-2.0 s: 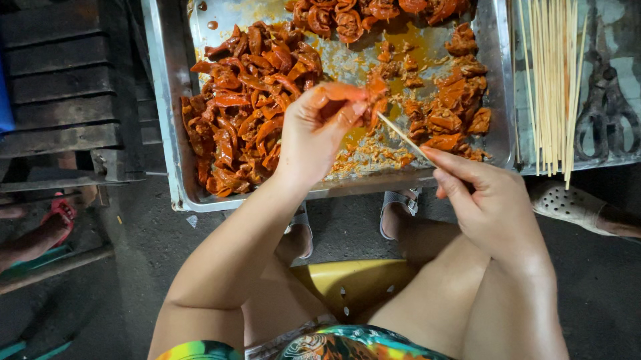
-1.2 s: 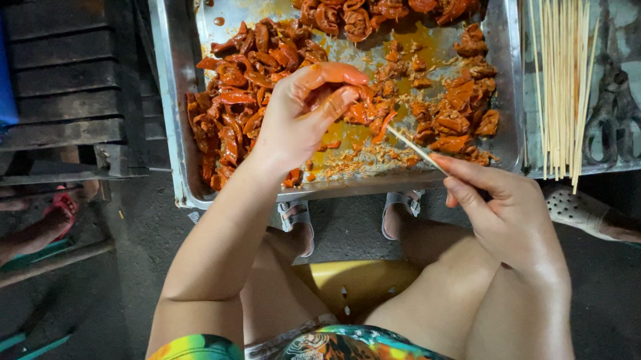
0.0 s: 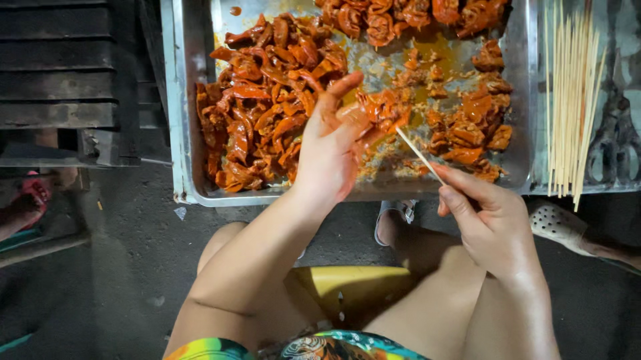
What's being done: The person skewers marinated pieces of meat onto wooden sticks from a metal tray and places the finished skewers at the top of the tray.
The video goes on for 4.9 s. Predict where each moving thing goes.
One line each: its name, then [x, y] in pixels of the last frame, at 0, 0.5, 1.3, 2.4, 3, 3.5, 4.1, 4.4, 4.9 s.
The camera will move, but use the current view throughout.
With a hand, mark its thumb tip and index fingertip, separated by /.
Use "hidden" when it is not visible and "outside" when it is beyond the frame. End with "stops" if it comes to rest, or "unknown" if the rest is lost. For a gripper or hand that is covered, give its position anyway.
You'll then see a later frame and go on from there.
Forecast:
wooden skewer: [415, 150] [406, 152] [402, 133] [421, 113] [386, 137] [381, 140] [403, 139] [516, 86] [501, 98]
folded marinated meat piece: [384, 110] [375, 115] [415, 152] [431, 129] [398, 148] [392, 150] [409, 145] [525, 108] [511, 115]
marinated meat strip: hidden hidden hidden [256, 117] [302, 89] [327, 101] [359, 107] [500, 44] [470, 57]
left hand: [362, 115]/[356, 79] [353, 104]/[365, 88] [396, 142]/[374, 87] [263, 116]/[243, 124] [289, 105]/[296, 88] [324, 107]/[329, 83] [354, 126]/[353, 83] [408, 124]/[418, 110] [408, 111]/[420, 104]
right hand: [444, 191]/[439, 165] [436, 190]/[433, 164] [427, 181]/[428, 176] [445, 168]/[438, 165] [428, 184]/[425, 167] [424, 184]/[423, 165] [442, 181]/[441, 161] [539, 157]/[539, 145] [528, 163]/[531, 142]

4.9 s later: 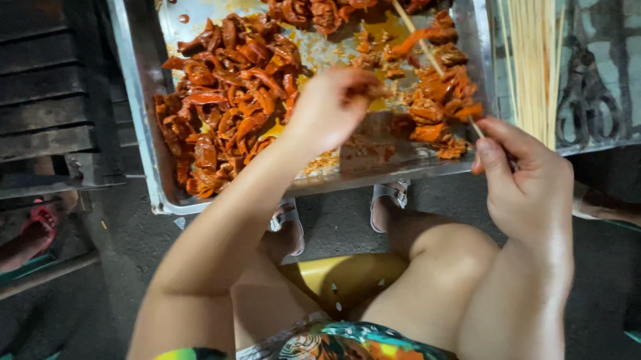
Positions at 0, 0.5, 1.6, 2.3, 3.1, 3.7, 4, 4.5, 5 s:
wooden skewer: [447, 80] [368, 135] [363, 126] [358, 130] [357, 143] [355, 135] [355, 135] [354, 125] [390, 104]
folded marinated meat piece: [459, 96] [389, 147] [385, 143] [380, 146] [374, 153] [372, 146] [375, 149] [376, 145] [407, 129]
marinated meat strip: [411, 42] [342, 120] [329, 106] [289, 87] [305, 116] [325, 128] [335, 125] [337, 123] [384, 97]
small marinated meat chunk: [373, 92] [297, 104] [345, 103] [334, 107] hidden hidden hidden hidden hidden
left hand: [364, 103]/[375, 94] [285, 104]/[296, 83] [294, 116]/[286, 86] [277, 97]/[271, 86] [287, 133]/[299, 100] [332, 134]/[319, 101] [347, 136]/[347, 117] [358, 144]/[355, 114] [227, 124]/[235, 113]
right hand: [481, 143]/[481, 121] [427, 178]/[423, 161] [418, 176]/[416, 158] [410, 179]/[409, 162] [409, 180]/[403, 160] [403, 178]/[398, 162] [403, 179]/[399, 161] [401, 176]/[397, 161] [423, 164]/[424, 148]

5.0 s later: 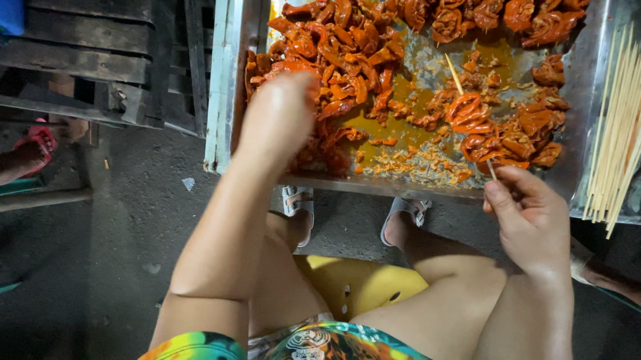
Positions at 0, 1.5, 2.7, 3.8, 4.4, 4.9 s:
wooden skewer: [472, 120] [416, 141] [425, 135] stops
folded marinated meat piece: [481, 149] [434, 160] [440, 153] stops
marinated meat strip: [468, 112] [411, 137] [420, 130] stops
long marinated meat strip: hidden hidden hidden [323, 64] [376, 74] [382, 76]
left hand: [304, 93]/[316, 84] [364, 96]/[385, 87] [313, 102]/[304, 95] [341, 87]/[328, 80] [378, 89]/[377, 73] [385, 92]/[390, 67]
right hand: [490, 188]/[492, 172] [458, 196]/[454, 176] [465, 191]/[463, 171] stops

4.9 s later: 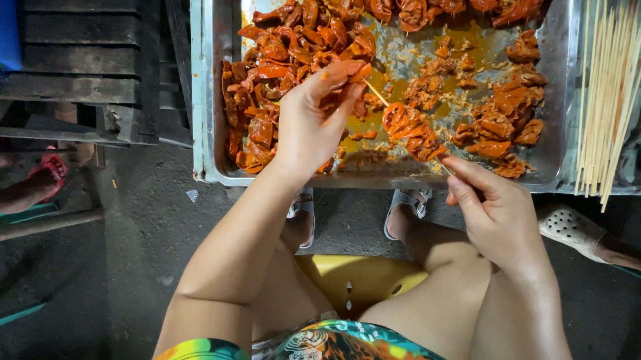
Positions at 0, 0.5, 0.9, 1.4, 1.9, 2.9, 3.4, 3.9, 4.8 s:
wooden skewer: [407, 124] [493, 100] [545, 91] [490, 95] [470, 109] [510, 101] [432, 138] [428, 136] [426, 137]
folded marinated meat piece: [426, 144] [505, 124] [550, 117] [502, 121] [486, 133] [523, 128] [454, 157] [446, 153] [445, 155]
marinated meat strip: [401, 120] [485, 81] [539, 62] [481, 86] [459, 97] [502, 84] [427, 133] [419, 129] [419, 131]
long marinated meat strip: [355, 74] [457, 52] [502, 31] [456, 56] [426, 76] [477, 52] [397, 114] [395, 108] [396, 116]
ragged marinated meat chunk: hidden hidden [473, 123] [385, 101] [370, 87] [412, 105] [370, 91] [377, 92] [402, 101]
left hand: [360, 89]/[361, 64] [386, 107]/[396, 69] [459, 134]/[464, 129] [386, 98]/[395, 85] [368, 81]/[367, 74] [415, 111]/[424, 92] [363, 84]/[361, 66] [371, 98]/[370, 80] [372, 103]/[361, 58]
right hand: [452, 180]/[449, 160] [522, 166]/[525, 145] [560, 167]/[568, 145] [524, 173]/[525, 152] [505, 174]/[504, 155] [542, 176]/[542, 154] [486, 192]/[480, 173] [474, 188]/[470, 168] [475, 190]/[471, 170]

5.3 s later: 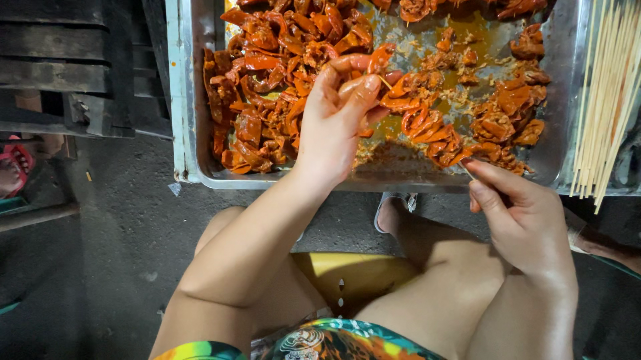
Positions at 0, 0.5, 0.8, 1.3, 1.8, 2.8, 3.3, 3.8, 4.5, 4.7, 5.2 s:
wooden skewer: [425, 127] [426, 125] [422, 130] [418, 131] [420, 124] [421, 112] [455, 87] outside outside stops
folded marinated meat piece: [446, 148] [448, 149] [443, 152] [439, 149] [441, 146] [440, 138] [462, 123] [443, 45] hidden hidden hidden
marinated meat strip: [421, 122] [422, 122] [416, 128] [412, 128] [416, 118] [418, 108] [460, 83] hidden hidden hidden hidden
long marinated meat strip: [381, 64] [376, 79] [382, 91] [391, 96] [389, 91] [392, 73] [459, 23] outside hidden hidden hidden
left hand: [371, 82]/[367, 66] [359, 73]/[354, 69] [360, 85]/[373, 80] [371, 116]/[401, 67] [419, 135]/[412, 77] [439, 141]/[428, 96] [414, 110]/[419, 48] outside unknown
right hand: [474, 186]/[473, 163] [475, 188]/[474, 167] [473, 190]/[470, 169] [470, 186]/[466, 164] [470, 183]/[466, 162] [458, 179]/[453, 169] [477, 169]/[460, 168] [484, 153]/[490, 125] outside outside [577, 117]/[630, 93]

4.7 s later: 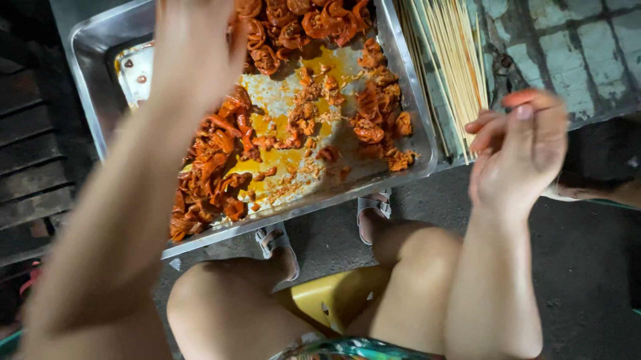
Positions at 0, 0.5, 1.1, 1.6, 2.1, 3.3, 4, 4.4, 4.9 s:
wooden skewer: hidden hidden [477, 40] [337, 100] [273, 182] [344, 95] [312, 117] [292, 146] [295, 156]
marinated meat piece: hidden hidden hidden hidden hidden hidden [231, 113] [236, 128] [236, 131]
left hand: [235, 46]/[230, 20] [290, 188]/[293, 171] [279, 186]/[279, 169] [258, 179]/[252, 149] [246, 175]/[232, 162] [248, 89]/[254, 77] [233, 135]/[223, 129] [228, 131]/[237, 119] [240, 130]/[238, 116]
right hand: [532, 104]/[517, 98] [454, 107]/[481, 75] [481, 104]/[516, 69] [385, 172]/[393, 138] [332, 222]/[320, 186] [370, 160]/[359, 136] [358, 172]/[344, 142] [346, 186]/[329, 160] [341, 189]/[329, 166]

